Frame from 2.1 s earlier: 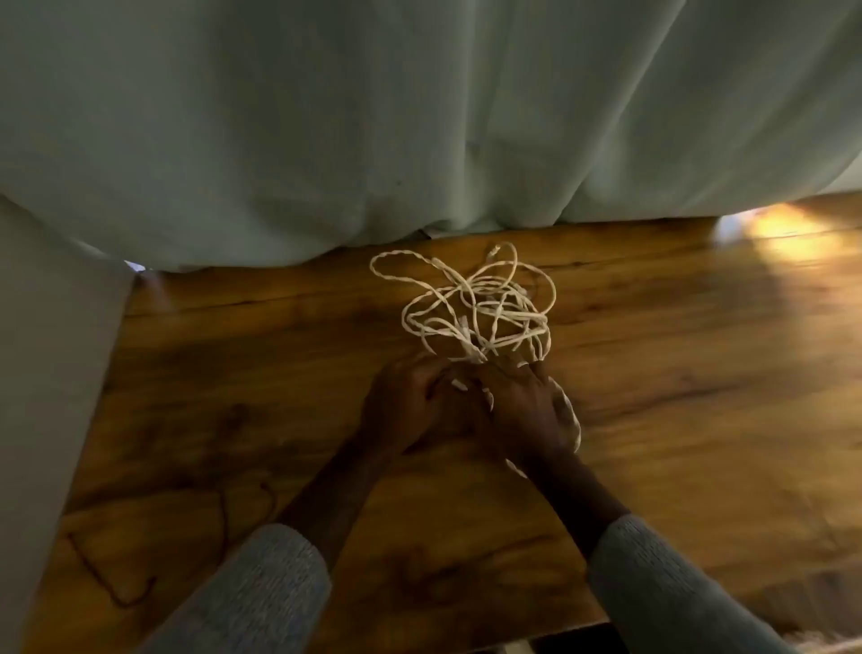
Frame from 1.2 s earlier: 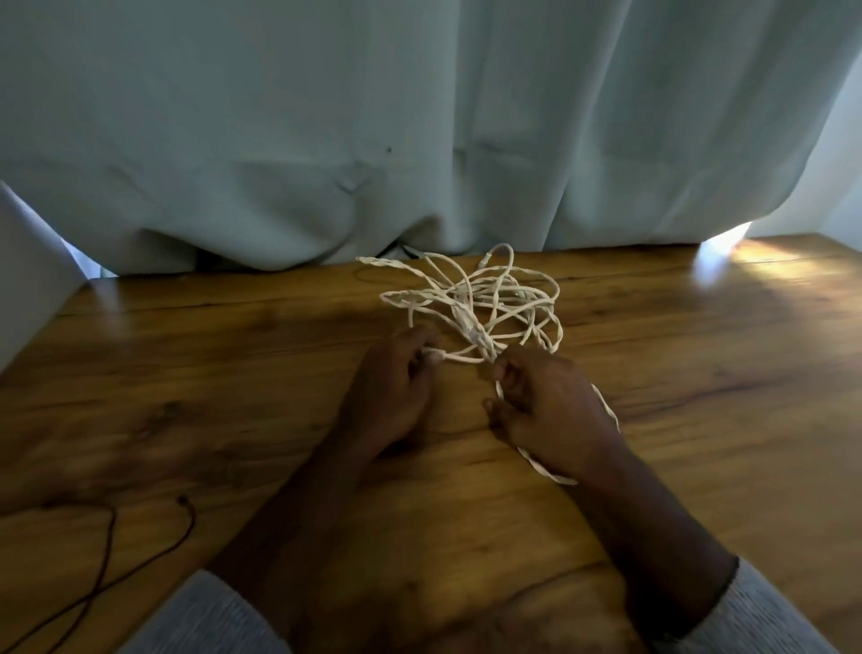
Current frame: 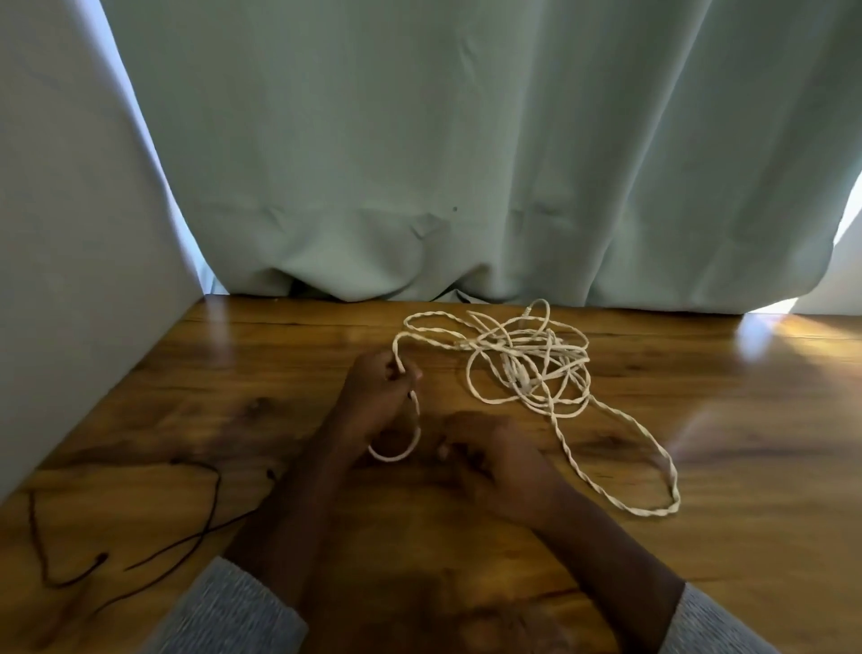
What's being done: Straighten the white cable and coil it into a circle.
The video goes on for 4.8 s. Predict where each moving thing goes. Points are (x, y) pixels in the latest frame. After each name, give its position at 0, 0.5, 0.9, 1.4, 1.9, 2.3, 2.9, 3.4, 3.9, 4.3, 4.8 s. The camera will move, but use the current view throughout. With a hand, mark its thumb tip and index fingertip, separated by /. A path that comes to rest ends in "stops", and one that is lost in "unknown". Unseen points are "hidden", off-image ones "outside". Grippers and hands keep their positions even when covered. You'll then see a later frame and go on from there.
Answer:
white twisted cable: (465, 364) (485, 343) (489, 336) (495, 330) (480, 309) (492, 290) (479, 276) (445, 302) (436, 311) (458, 288) (463, 294)
tangled white cable with plugs: (528, 359) (528, 359) (572, 368) (593, 348) (519, 341) (525, 352) (532, 367) (518, 375) (522, 371) (527, 367) (517, 390)
left hand: (419, 366)/(419, 369) (425, 330)/(433, 332) (464, 326)/(458, 323) (405, 303)/(425, 325) (392, 281)/(418, 292) (471, 307)/(441, 304) (498, 307)/(502, 308) (437, 281)/(452, 297) (391, 282)/(403, 296) (417, 281)/(438, 289) (498, 314)/(512, 310)
right hand: (452, 454)/(417, 430) (448, 330)/(446, 313) (468, 335)/(463, 340) (540, 342)/(527, 312) (503, 335)/(503, 338) (530, 310)/(528, 315) (504, 234)/(514, 249) (514, 345)/(522, 337) (524, 347)/(519, 314) (515, 264)/(520, 278) (461, 277)/(482, 290)

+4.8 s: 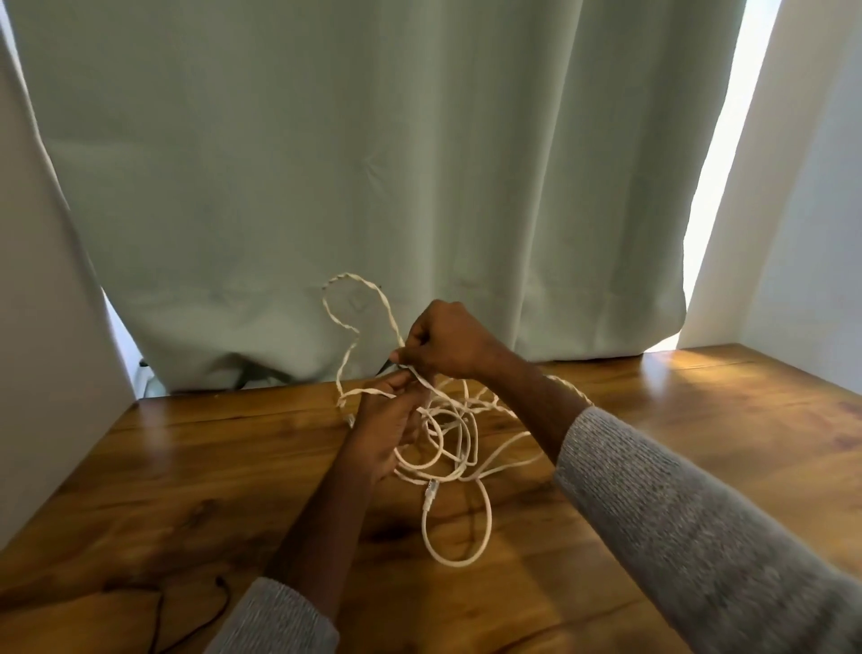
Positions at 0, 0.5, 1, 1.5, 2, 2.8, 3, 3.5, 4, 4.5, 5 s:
white twisted cable: (397, 371) (403, 385) (413, 375) (419, 360) (407, 351) (383, 335) (377, 334) (390, 340) (390, 449) (371, 443) (425, 431)
tangled white cable with plugs: (455, 452) (441, 463) (445, 461) (472, 456) (465, 458) (455, 460) stops
left hand: (431, 384)/(441, 380) (402, 371)/(410, 378) (396, 362)/(406, 373) (425, 391)/(426, 396) (430, 342)/(428, 333) (372, 311)/(384, 302) (359, 325)/(375, 316) (342, 344)/(357, 341) (377, 438)/(381, 453) (387, 500)/(397, 505) (411, 527)/(393, 523)
right hand: (394, 356)/(414, 365) (437, 401)/(445, 397) (470, 377)/(471, 378) (481, 238)/(479, 242) (416, 294)/(419, 291) (429, 349)/(433, 356) (440, 288)/(445, 293) (533, 286)/(531, 286) (432, 554)/(439, 507) (475, 405)/(474, 395) (657, 443)/(641, 431)

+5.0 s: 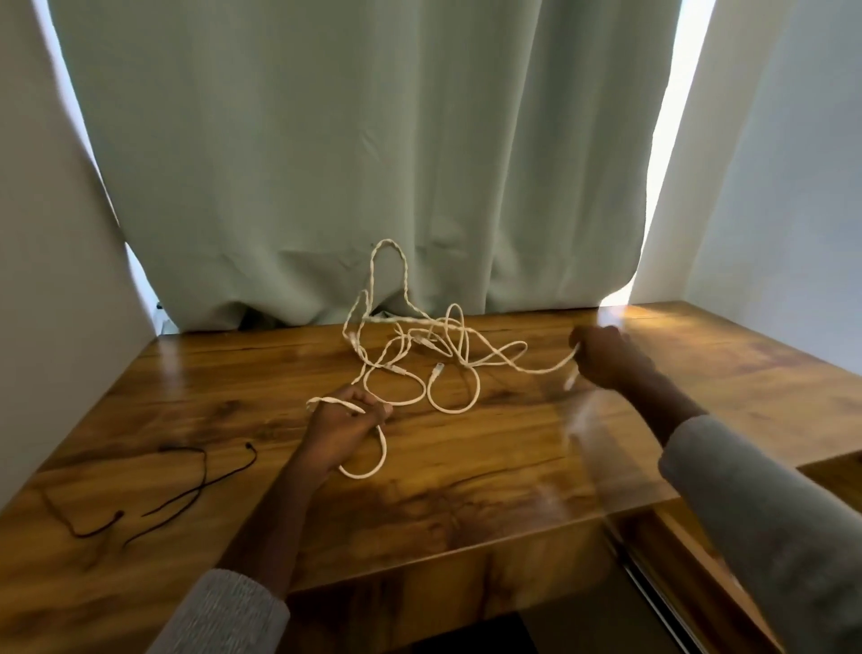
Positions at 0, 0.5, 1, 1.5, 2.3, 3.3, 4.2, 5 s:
white twisted cable: (404, 344) (389, 362) (366, 347) (442, 339) (421, 353) (452, 365) (408, 360) (394, 356)
left hand: (392, 406)/(379, 406) (392, 407)/(383, 414) (374, 422)/(377, 416) (389, 420)/(380, 421) (389, 408)/(379, 410) (305, 320)/(331, 338) (337, 312)/(345, 302) (373, 347)/(363, 370)
right hand: (584, 355)/(574, 348) (492, 386)/(482, 360) (397, 328)/(403, 333) (595, 408)/(589, 402) (453, 322)/(448, 327) (379, 368)/(378, 370) (361, 399)/(356, 389) (370, 346)/(367, 352)

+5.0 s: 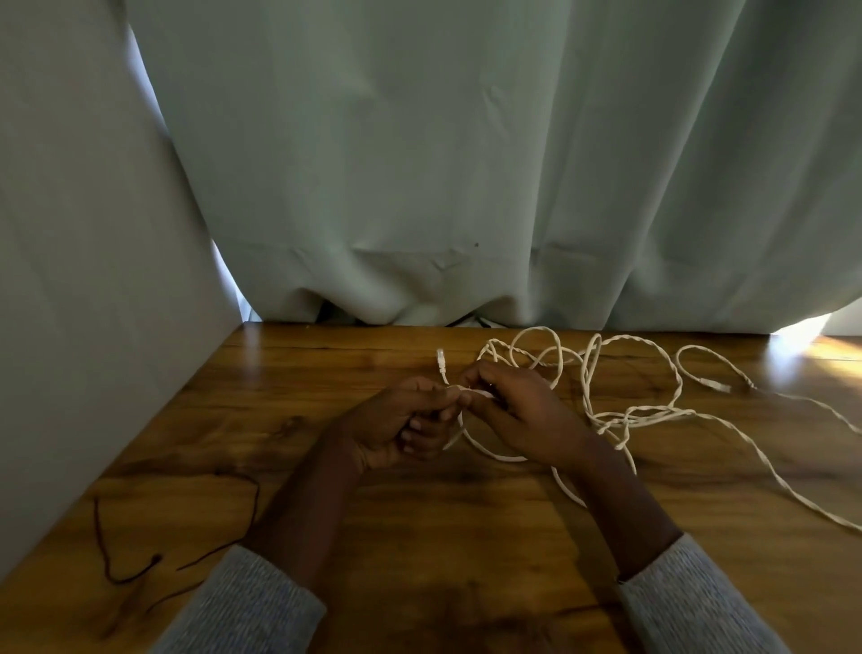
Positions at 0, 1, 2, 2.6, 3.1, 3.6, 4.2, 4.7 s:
white twisted cable: (492, 405) (453, 384) (460, 404) (475, 406) (466, 392) (473, 394) (468, 391) (457, 391)
left hand: (464, 391)/(448, 420) (401, 341)/(435, 335) (437, 353)/(445, 336) (468, 374)/(463, 421) (444, 345)/(442, 387) (460, 357)/(459, 395) (457, 358)/(464, 395) (438, 346)/(469, 376)
right hand: (461, 387)/(456, 390) (460, 399)/(447, 374) (455, 423)/(442, 414) (465, 382)/(455, 380) (460, 390)/(443, 394) (484, 355)/(479, 397) (484, 354)/(476, 386) (484, 366)/(462, 365)

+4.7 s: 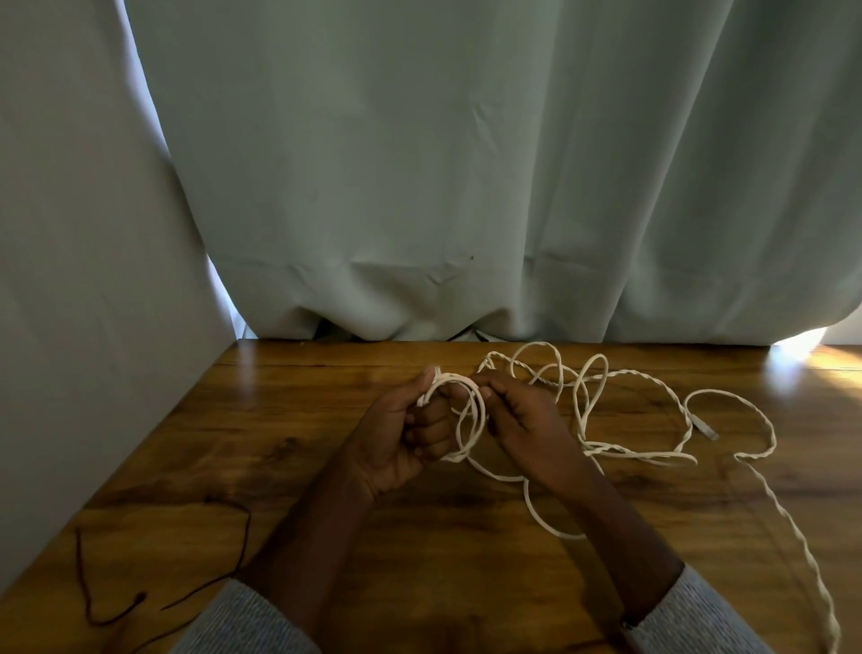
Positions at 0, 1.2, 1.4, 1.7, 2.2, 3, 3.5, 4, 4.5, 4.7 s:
white twisted cable: (455, 413) (446, 406) (455, 414) (467, 422) (469, 415) (431, 387) (416, 372) (412, 377) (457, 401) (466, 416)
left hand: (435, 367)/(468, 397) (450, 375)/(454, 350) (456, 381)/(458, 356) (466, 399)/(478, 409) (458, 398)/(488, 422) (404, 354)/(449, 362) (386, 344)/(425, 337) (401, 350)/(414, 335) (470, 396)/(481, 384) (473, 407)/(491, 423)
right hand: (483, 386)/(460, 385) (451, 459)/(436, 433) (451, 471)/(437, 444) (472, 472)/(454, 419) (492, 400)/(489, 400) (468, 414)/(466, 382) (457, 442)/(454, 407) (439, 445)/(440, 423) (461, 437)/(451, 429) (472, 419)/(471, 409)

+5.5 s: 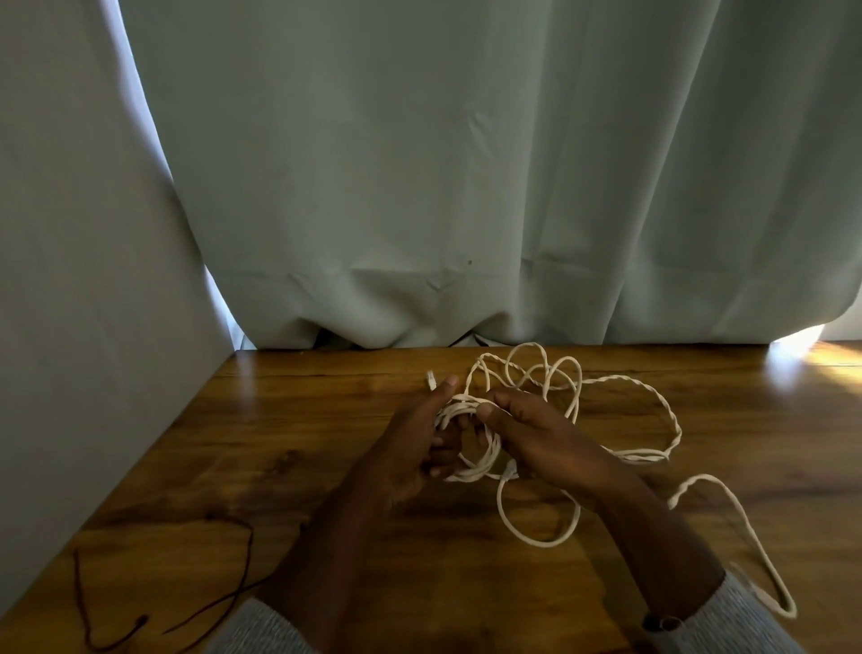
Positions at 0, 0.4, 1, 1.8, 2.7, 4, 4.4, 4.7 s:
white twisted cable: (471, 434) (465, 440) (464, 424) (447, 408) (438, 394) (493, 429) (473, 429) (442, 393)
left hand: (457, 376)/(469, 425) (460, 388)/(457, 421) (443, 379)/(477, 416) (418, 360)/(436, 391) (441, 378)/(454, 363) (482, 394)/(494, 418) (453, 370)/(461, 417) (416, 363)/(442, 374)
right hand: (480, 401)/(469, 423) (480, 408)/(460, 431) (489, 381)/(476, 412) (481, 401)/(463, 410) (456, 455)/(447, 446) (476, 397)/(467, 423) (483, 390)/(473, 433) (497, 396)/(484, 404)

